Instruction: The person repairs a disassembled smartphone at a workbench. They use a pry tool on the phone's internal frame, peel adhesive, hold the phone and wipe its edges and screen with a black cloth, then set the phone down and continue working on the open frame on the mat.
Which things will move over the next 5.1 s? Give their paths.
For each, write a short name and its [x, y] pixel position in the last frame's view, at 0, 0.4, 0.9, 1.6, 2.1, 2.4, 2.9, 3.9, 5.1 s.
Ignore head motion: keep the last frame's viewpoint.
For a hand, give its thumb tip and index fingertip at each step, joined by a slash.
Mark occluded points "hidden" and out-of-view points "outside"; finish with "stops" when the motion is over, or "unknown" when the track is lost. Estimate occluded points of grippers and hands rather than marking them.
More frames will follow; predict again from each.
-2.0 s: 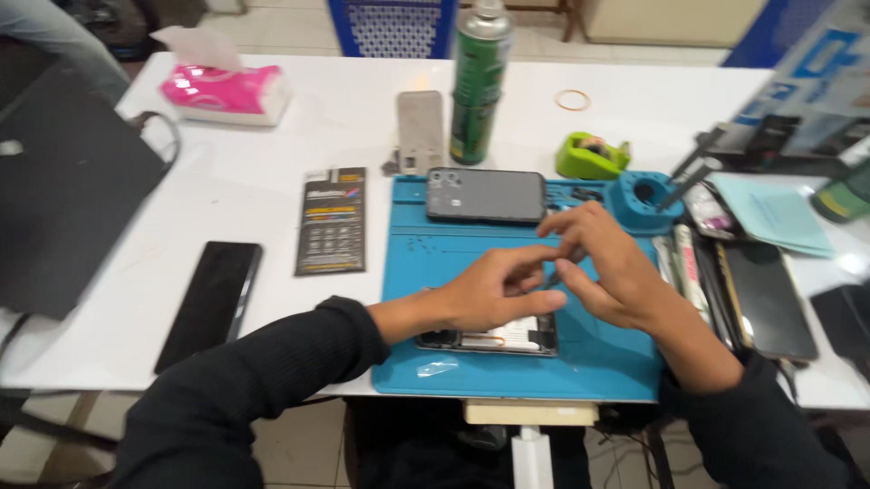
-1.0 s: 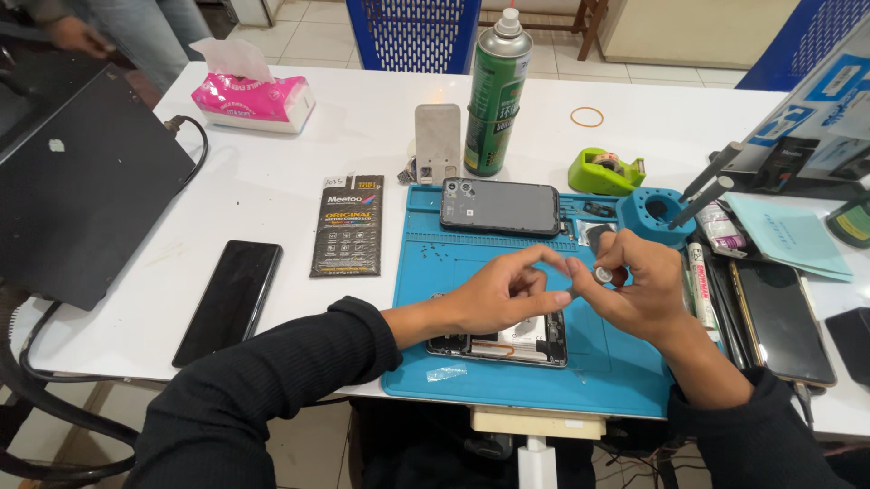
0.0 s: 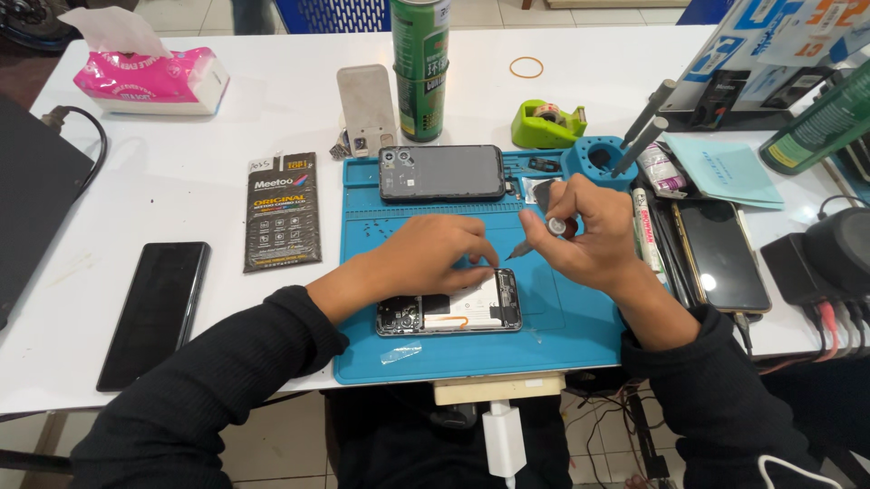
gray precision screwdriver: [540, 236] [574, 218] [538, 244] [438, 276] [460, 242] [458, 234] [459, 232] [434, 232] [464, 201]
left hand: [488, 277]/[491, 268] [520, 272]/[523, 267] [429, 261]/[428, 247] [265, 255]/[265, 245] [308, 230]/[312, 227] [323, 223]/[325, 213] [361, 239]/[365, 223] [418, 249]/[404, 255] [424, 257]/[427, 248]
right hand: [523, 215]/[561, 225] [552, 200]/[591, 201] [519, 248]/[543, 206] [414, 286]/[440, 258] [435, 246]/[461, 224] [447, 252]/[455, 220] [453, 252]/[461, 211] [425, 227]/[433, 214] [455, 188]/[463, 183]

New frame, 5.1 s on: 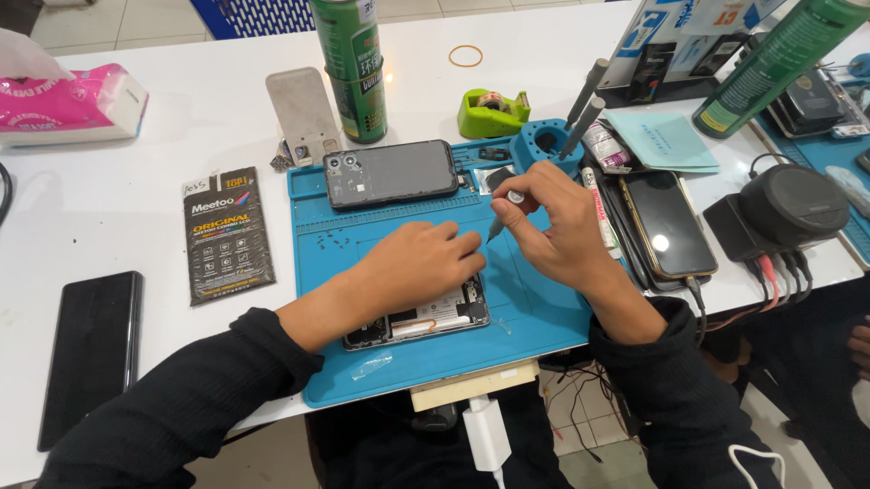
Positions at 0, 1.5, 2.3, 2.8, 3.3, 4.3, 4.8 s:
gray precision screwdriver: [504, 215] [468, 247] [437, 269] [432, 280] [440, 272] [463, 242] [475, 271]
left hand: [459, 271]/[462, 263] [309, 246]/[309, 244] [377, 283]/[388, 266] [406, 295]/[408, 283] [413, 303]/[387, 295] [421, 309]/[420, 298] [354, 277]/[333, 267]
right hand: [493, 203]/[502, 197] [455, 258]/[455, 229] [431, 278]/[418, 260] [419, 290]/[410, 270] [426, 276]/[427, 265] [456, 228]/[461, 220] [467, 280]/[481, 232]

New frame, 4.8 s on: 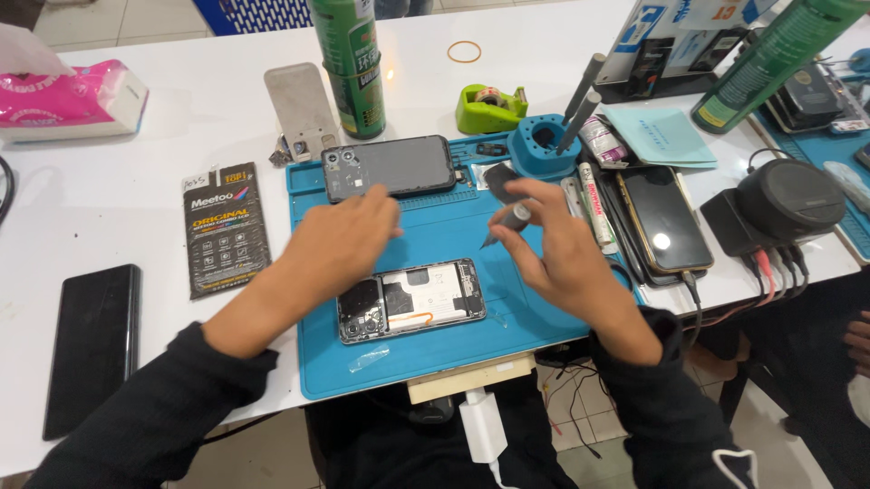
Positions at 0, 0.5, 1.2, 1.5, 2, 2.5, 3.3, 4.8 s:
opened smartphone: [409, 300] [409, 300] [409, 300] [382, 299] [387, 302] [375, 310] [401, 294] [407, 298]
gray precision screwdriver: [507, 224] [517, 272] [484, 275] [489, 260] [474, 262] [380, 157] [398, 155] [341, 245]
left hand: [398, 234]/[380, 225] [365, 244]/[354, 238] [377, 265]/[362, 248] [384, 286]/[370, 259] [387, 297]/[375, 263] [359, 305]/[336, 270] [388, 331]/[375, 257] [325, 237]/[322, 233]
right hand: [499, 233]/[513, 189] [510, 275]/[538, 248] [482, 281]/[502, 250] [488, 261]/[510, 235] [464, 269]/[478, 230] [365, 179]/[362, 129] [386, 169]/[384, 131] [338, 251]/[306, 221]

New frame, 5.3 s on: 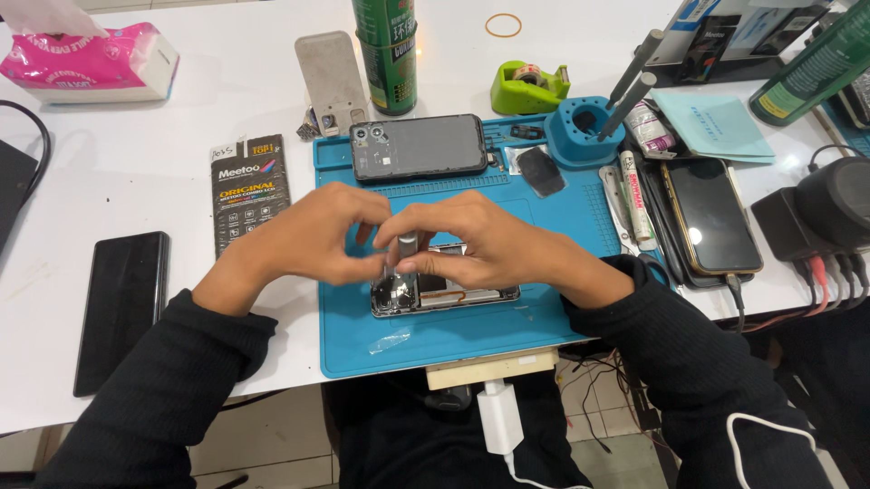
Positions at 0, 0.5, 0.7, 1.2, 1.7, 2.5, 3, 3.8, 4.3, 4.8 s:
gray precision screwdriver: [406, 258] [417, 257] [417, 258] [420, 248] [481, 136] [460, 146] [494, 197] [499, 213] [503, 223] [503, 223]
left hand: [381, 268]/[382, 254] [410, 289]/[383, 278] [408, 285]/[378, 275] [400, 288]/[393, 263] [373, 206]/[356, 212] [363, 247]/[348, 240] [349, 255]/[335, 247] [353, 255]/[339, 245] [470, 426]/[489, 374] unknown
right hand: [403, 271]/[380, 246] [415, 272]/[384, 246] [413, 270]/[385, 244] [419, 254]/[390, 225] [477, 131]/[454, 105] [460, 141]/[491, 168] [482, 215]/[498, 205] [453, 257]/[457, 204] [436, 316]/[422, 257] [441, 312]/[423, 252]

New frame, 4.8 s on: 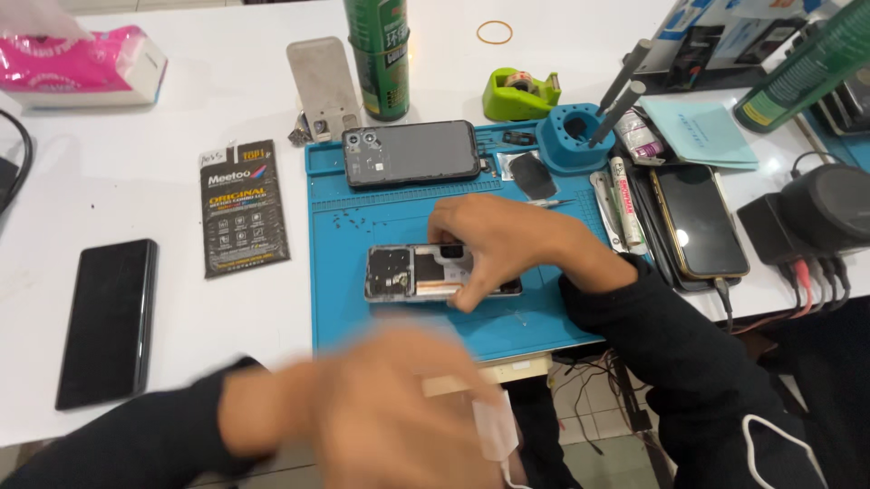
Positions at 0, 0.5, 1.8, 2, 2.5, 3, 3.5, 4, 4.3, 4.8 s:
opened smartphone: [442, 272] [427, 206] [383, 244] [387, 247] [393, 242] [235, 184] [227, 182] [227, 186] [225, 190] [257, 203]
gray phone back cover in black case: [411, 152] [411, 152] [411, 152] [411, 152] [411, 152] [410, 154] [447, 70] [431, 97] [349, 179] [366, 172]
right hand: [465, 299]/[445, 245] [441, 231]/[411, 217] [508, 192]/[527, 182] [509, 165]/[524, 158] [512, 163]/[512, 154] [432, 196]/[436, 112] [474, 137]/[483, 77] [465, 151]/[483, 97] [386, 220]/[399, 168] [524, 156]/[538, 129]

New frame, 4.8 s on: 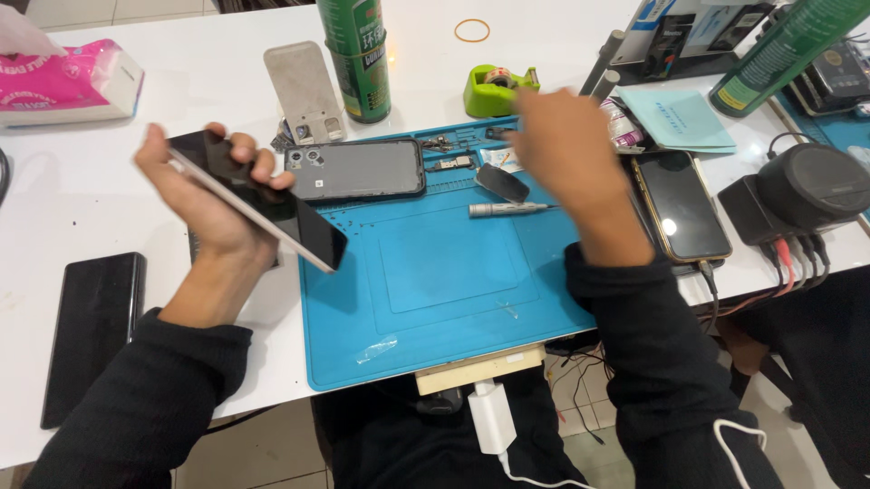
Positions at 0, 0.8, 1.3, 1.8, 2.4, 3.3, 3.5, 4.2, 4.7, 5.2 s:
opened smartphone: [256, 201] [334, 212] [364, 189] [371, 190] [383, 199] [362, 193] [356, 187] [388, 176] [401, 178] [389, 180]
tiny thin metal pry piece: hidden hidden [382, 179] [383, 170] [386, 162] hidden hidden [442, 207] stops
left hand: [145, 133]/[220, 136] [246, 134]/[289, 153] [297, 143]/[311, 150] [314, 144]/[315, 147] [350, 163]/[328, 152] [374, 182]/[354, 165] [389, 214]/[374, 203] [427, 221]/[414, 239] [439, 224]/[421, 239] [429, 221]/[409, 237]
right hand: [511, 139]/[522, 114] [504, 119]/[503, 118] [399, 180]/[387, 173] [401, 162]/[383, 159] [399, 158]/[383, 147] [468, 116]/[461, 118] [457, 170]/[464, 172] [452, 208]/[451, 220] [451, 212]/[463, 222] [446, 201]/[456, 217]

